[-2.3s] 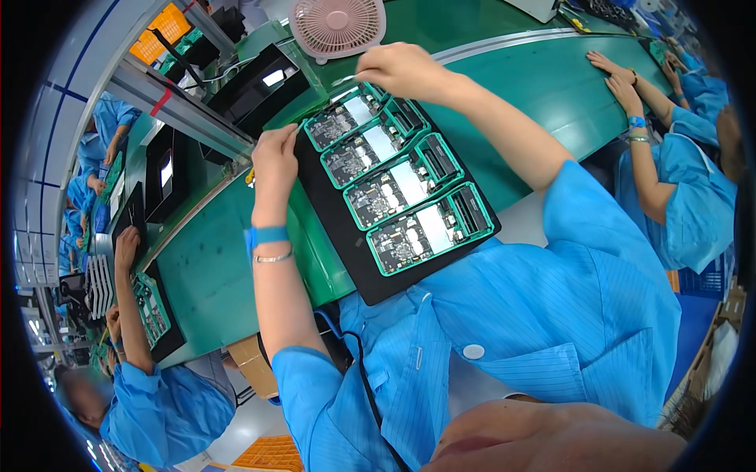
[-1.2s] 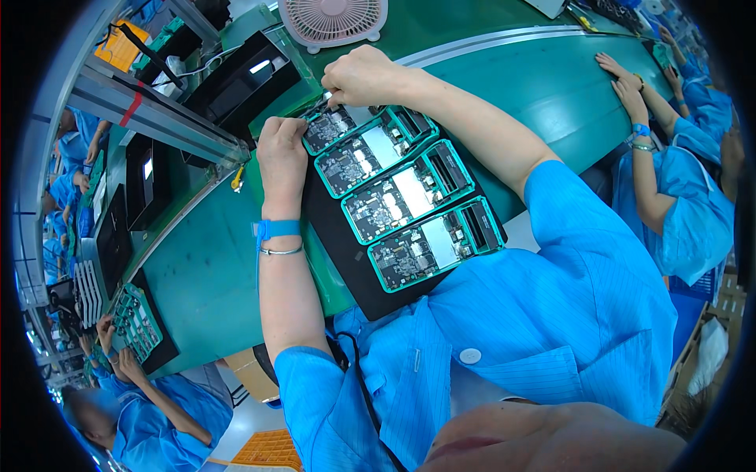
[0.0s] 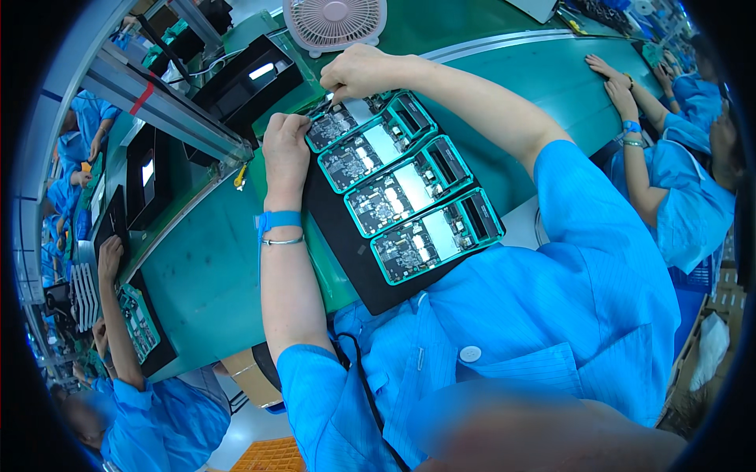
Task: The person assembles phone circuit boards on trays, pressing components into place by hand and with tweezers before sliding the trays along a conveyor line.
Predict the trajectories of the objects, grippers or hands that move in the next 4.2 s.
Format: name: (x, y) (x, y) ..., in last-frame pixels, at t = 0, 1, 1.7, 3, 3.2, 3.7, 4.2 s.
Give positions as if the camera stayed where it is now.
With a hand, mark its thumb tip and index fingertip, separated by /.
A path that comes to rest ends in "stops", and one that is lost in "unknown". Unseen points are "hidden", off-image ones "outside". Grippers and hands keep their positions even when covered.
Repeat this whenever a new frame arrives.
dark metal tweezers: (323, 105) (342, 135) (342, 139) (376, 164) (373, 171) (373, 177) (370, 176)
small green plastic pry tool: (311, 117) (328, 148) (331, 151) (354, 182) (355, 185) stops
left hand: (305, 124)/(304, 121) (320, 154)/(319, 151) (323, 161)/(324, 160) (342, 193)/(344, 189) (345, 197)/(349, 191) (345, 203)/(350, 197) (345, 203)/(351, 197)
right hand: (338, 104)/(343, 89) (356, 131)/(369, 114) (358, 137)/(365, 121) (383, 168)/(391, 148) (384, 171)/(395, 152) stops

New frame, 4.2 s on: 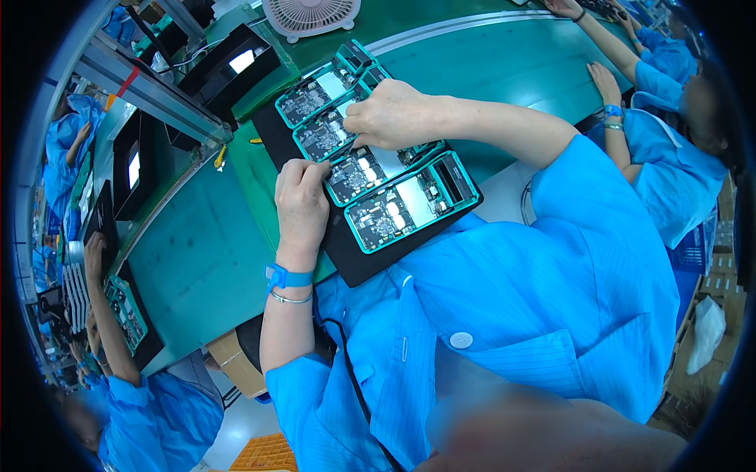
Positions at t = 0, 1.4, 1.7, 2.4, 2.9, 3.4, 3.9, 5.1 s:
dark metal tweezers: (344, 149) (343, 150) (343, 153) (374, 191) (366, 190) stops
small green plastic pry tool: (332, 163) (333, 163) (333, 167) (355, 203) (358, 201) (353, 207) stops
left hand: (320, 176)/(325, 169) (320, 175)/(326, 168) (322, 176)/(329, 171) (344, 215)/(349, 205) (346, 219)/(352, 207) (345, 225)/(354, 211) stops
right hand: (361, 146)/(365, 128) (360, 146)/(367, 130) (360, 147)/(367, 131) (392, 185)/(402, 171) (398, 190)/(399, 183) (390, 188)/(399, 174) (387, 187)/(397, 173) (398, 184)/(397, 177)

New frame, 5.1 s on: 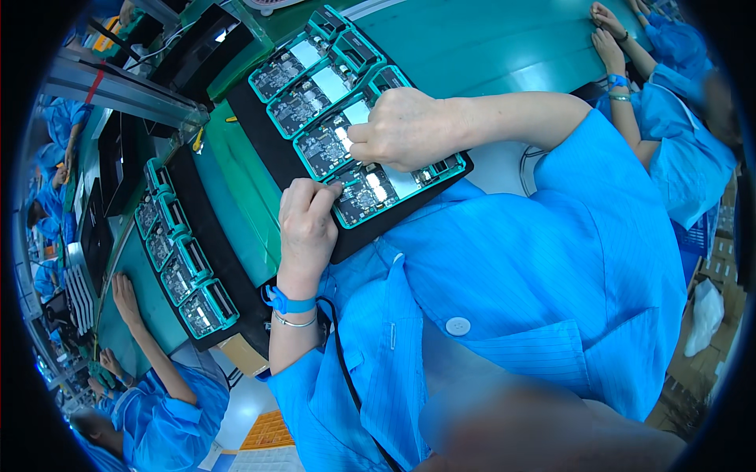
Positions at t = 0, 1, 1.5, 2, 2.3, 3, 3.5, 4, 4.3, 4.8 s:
black tray with four green phone fixtures: (344, 127) (341, 123) (419, 67) (390, 75) (136, 337) stops
black tray with four green phone fixtures: (189, 250) (189, 250) (189, 250) (184, 262) (214, 233) (212, 249) (202, 247) (177, 283) stops
dark metal tweezers: (347, 166) (397, 43) hidden hidden hidden (186, 199) (201, 216) (185, 300) (188, 302) (191, 300)
small green plastic pry tool: (331, 182) (302, 201) (199, 267) (154, 316) (180, 315) (186, 332) (173, 291) (185, 302) stops
left hand: (330, 198)/(337, 189) (301, 207)/(297, 187) (190, 276)/(176, 265) (160, 319)/(157, 324) (184, 304)/(177, 302) (189, 315)/(170, 305) (177, 293)/(159, 281) (184, 310)/(178, 304) (188, 311)/(184, 308) (190, 312)/(186, 308)
right hand: (380, 153)/(378, 146) (395, 69)/(405, 73) (503, 15)/(495, 17) (367, 10)/(370, 12) (211, 156)/(218, 155) (193, 222)/(198, 221) (201, 227)/(210, 223) (188, 296)/(185, 291) (193, 297)/(190, 291) (197, 296)/(193, 289)

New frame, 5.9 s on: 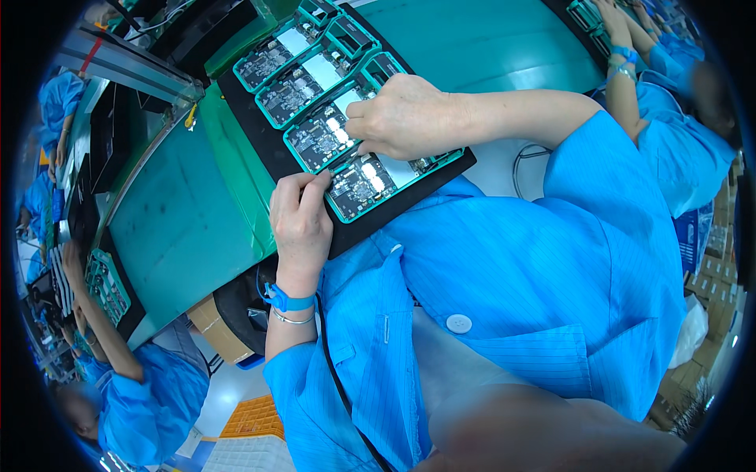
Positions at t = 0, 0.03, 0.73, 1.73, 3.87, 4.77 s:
dark metal tweezers: (347, 159) (348, 159) (350, 158) (310, 113) stops
small green plastic pry tool: (327, 172) (328, 172) (333, 172) (299, 127) stops
left hand: (318, 191)/(327, 176) (317, 191)/(326, 176) (317, 191)/(330, 178) (287, 137)/(292, 130) (289, 145)/(294, 136) unknown
right hand: (366, 150)/(368, 132) (366, 151)/(367, 133) (367, 151)/(366, 134) (327, 100)/(336, 81) (328, 106)/(330, 89) (328, 106)/(332, 89)

